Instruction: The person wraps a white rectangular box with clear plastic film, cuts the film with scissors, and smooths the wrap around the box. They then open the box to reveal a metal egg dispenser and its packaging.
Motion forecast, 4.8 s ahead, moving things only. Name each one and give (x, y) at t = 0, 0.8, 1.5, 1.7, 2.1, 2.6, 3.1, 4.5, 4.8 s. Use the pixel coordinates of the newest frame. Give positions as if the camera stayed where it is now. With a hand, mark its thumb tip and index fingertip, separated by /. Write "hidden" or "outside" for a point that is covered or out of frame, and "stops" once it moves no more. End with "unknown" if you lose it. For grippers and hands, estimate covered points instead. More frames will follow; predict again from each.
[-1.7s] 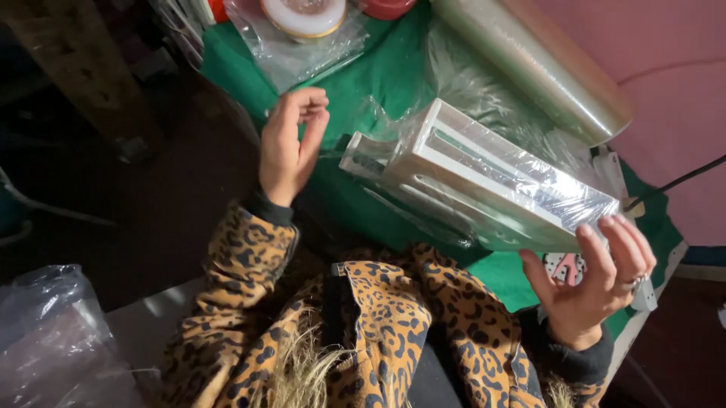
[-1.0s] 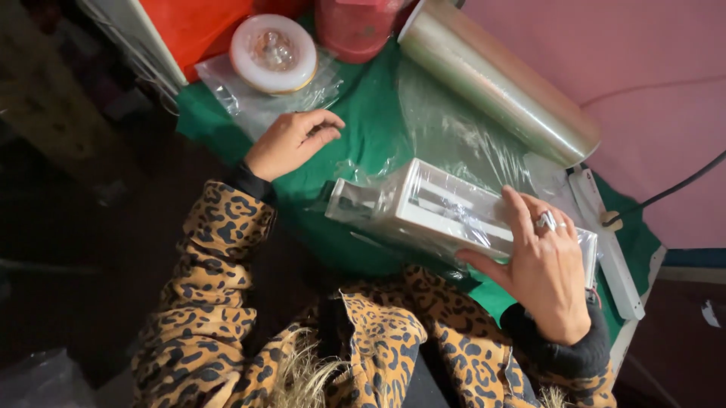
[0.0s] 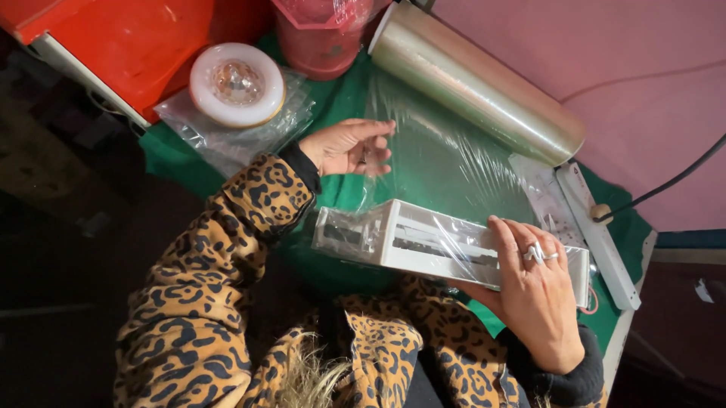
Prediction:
left hand: (386, 121)/(386, 134) (370, 126)/(358, 145) (370, 170)/(355, 194) (363, 196)/(348, 221) (354, 219)/(341, 243) (358, 226)/(342, 251) (350, 217)/(340, 238) (343, 231)/(352, 223) (333, 254)/(351, 239)
right hand: (457, 279)/(496, 217) (482, 287)/(503, 229) (518, 289)/(526, 279) (521, 317)/(532, 306) (521, 334)/(526, 325) (529, 334)/(532, 328) (531, 334)/(537, 329) (559, 385)/(567, 387) (582, 389)/(581, 384)

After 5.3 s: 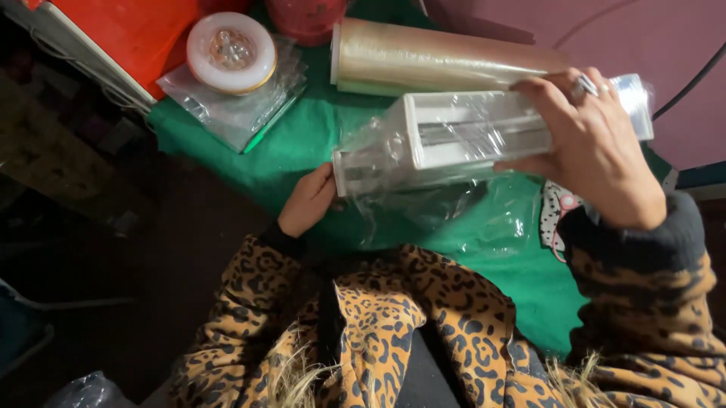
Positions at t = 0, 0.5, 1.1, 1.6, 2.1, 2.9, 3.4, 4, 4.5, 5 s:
left hand: (335, 180)/(347, 169) (332, 183)/(334, 160) (339, 189)/(343, 168) (330, 163)/(314, 135) (367, 261)/(338, 202) (314, 187)/(313, 183) (334, 193)/(331, 185) (368, 199)/(365, 187) (362, 153)/(341, 134) (372, 174)/(372, 167)
right hand: (505, 165)/(522, 84) (482, 151)/(495, 71) (511, 179)/(524, 109) (550, 217)/(613, 137) (555, 230)/(640, 145) (491, 173)/(499, 107) (491, 172)/(499, 110) (489, 176)/(500, 109) (488, 183)/(500, 114) (488, 184)/(503, 115)

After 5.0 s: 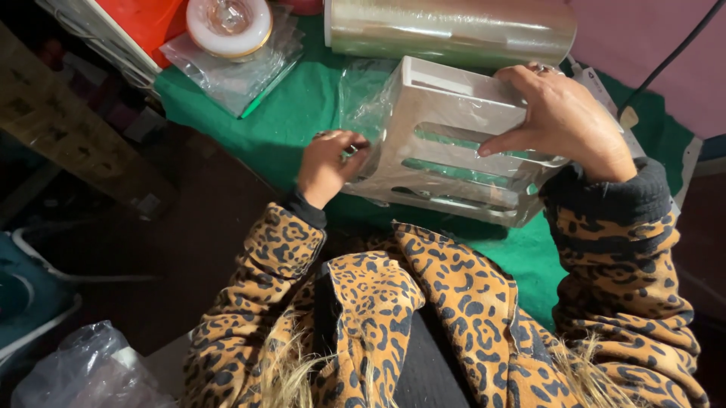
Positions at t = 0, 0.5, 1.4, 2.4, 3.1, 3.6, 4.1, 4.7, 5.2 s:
left hand: (366, 150)/(364, 143) (379, 141)/(377, 110) (360, 118)/(361, 106) (370, 136)/(368, 140) (392, 60)/(404, 22) (385, 112)/(394, 73) (414, 118)/(404, 84) (397, 128)/(382, 72) (319, 23)/outside
right hand: (484, 155)/(499, 79) (482, 156)/(498, 77) (483, 159)/(499, 85) (483, 159)/(498, 81) (479, 158)/(502, 77) (478, 156)/(502, 76) (482, 151)/(513, 44) (507, 198)/(524, 153) (514, 146)/(541, 83)

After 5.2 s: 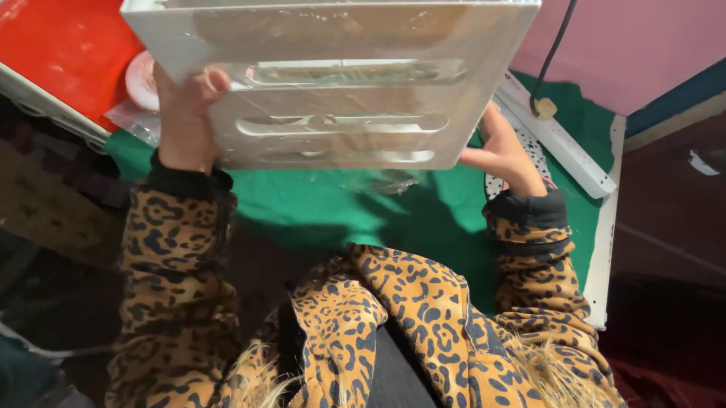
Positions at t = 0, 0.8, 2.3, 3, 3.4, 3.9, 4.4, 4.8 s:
roll of clear plastic film: (357, 52) (357, 52) (357, 52) (357, 52) (357, 52) (357, 52) (357, 52) (339, 26)
left hand: (222, 80)/(212, 27) (188, 122)/(179, 69) (234, 220)/(224, 175) (193, 232)/(159, 178) (206, 233)/(177, 181) (208, 233)/(182, 178) (210, 232)/(189, 177) (208, 231)/(188, 174)
right hand: (445, 152)/(456, 90) (472, 88)/(474, 72) (444, 167)/(448, 139) (436, 179)/(437, 140) (438, 176)/(432, 150) (441, 176)/(436, 156) (443, 135)/(437, 110) (406, 77)/(396, 19)

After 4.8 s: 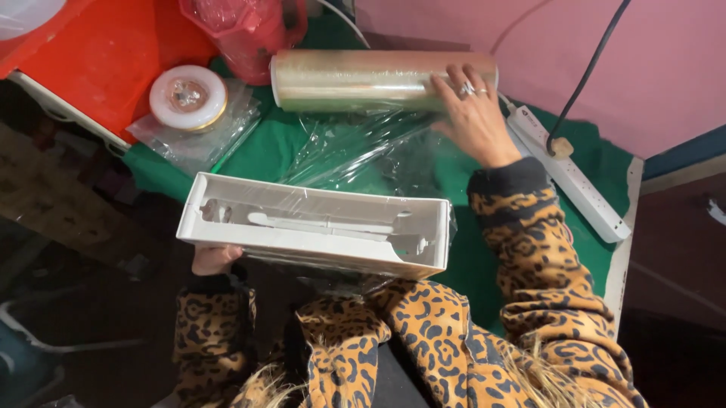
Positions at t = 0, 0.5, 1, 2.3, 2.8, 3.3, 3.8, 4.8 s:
roll of clear plastic film: (383, 80) (382, 68) (380, 74) (388, 63) stops
pink-handled scissors: (540, 219) (540, 219) (540, 219) (540, 219) (540, 219) (540, 219) (540, 219) (554, 195)
left hand: (234, 252)/(222, 196) (243, 235)/(227, 171) (253, 216)/(247, 153) (284, 232)/(273, 177) (292, 249)/(288, 198) (273, 285)/(224, 181) (320, 285)/(344, 221) (317, 297)/(334, 247)
right hand: (438, 127)/(435, 77) (416, 100)/(416, 47) (410, 114)/(436, 56) (473, 177)/(452, 125) (438, 278)/(449, 206) (433, 285)/(444, 244) (452, 294)/(448, 233) (551, 216)/(560, 206)

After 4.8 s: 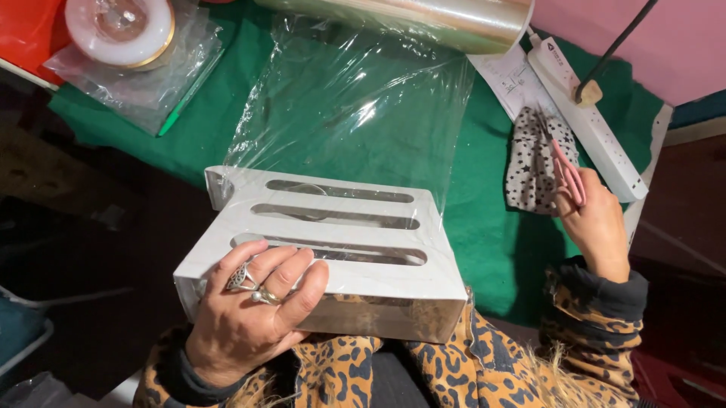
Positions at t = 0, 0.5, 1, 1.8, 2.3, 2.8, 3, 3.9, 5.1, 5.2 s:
pink-handled scissors: (560, 159) (532, 179) (512, 180) (487, 141) (485, 136) (486, 134) (483, 132) (502, 133) (488, 123) (490, 123)
left hand: (305, 313)/(323, 266) (307, 312)/(322, 267) (307, 314)/(323, 263) (311, 315)/(313, 263) (313, 314)/(311, 264) (313, 313)/(312, 264) (316, 315)/(312, 264) (317, 313)/(311, 262) (321, 314)/(313, 261) (313, 317)/(314, 264)
right hand: (558, 189)/(570, 177) (552, 194)/(537, 183) (545, 216)/(506, 166) (534, 153)/(466, 137) (509, 149)/(490, 165) (503, 150)/(468, 151) (506, 145)/(473, 150) (528, 142)/(480, 124) (511, 130)/(496, 150) (512, 133)/(499, 153)

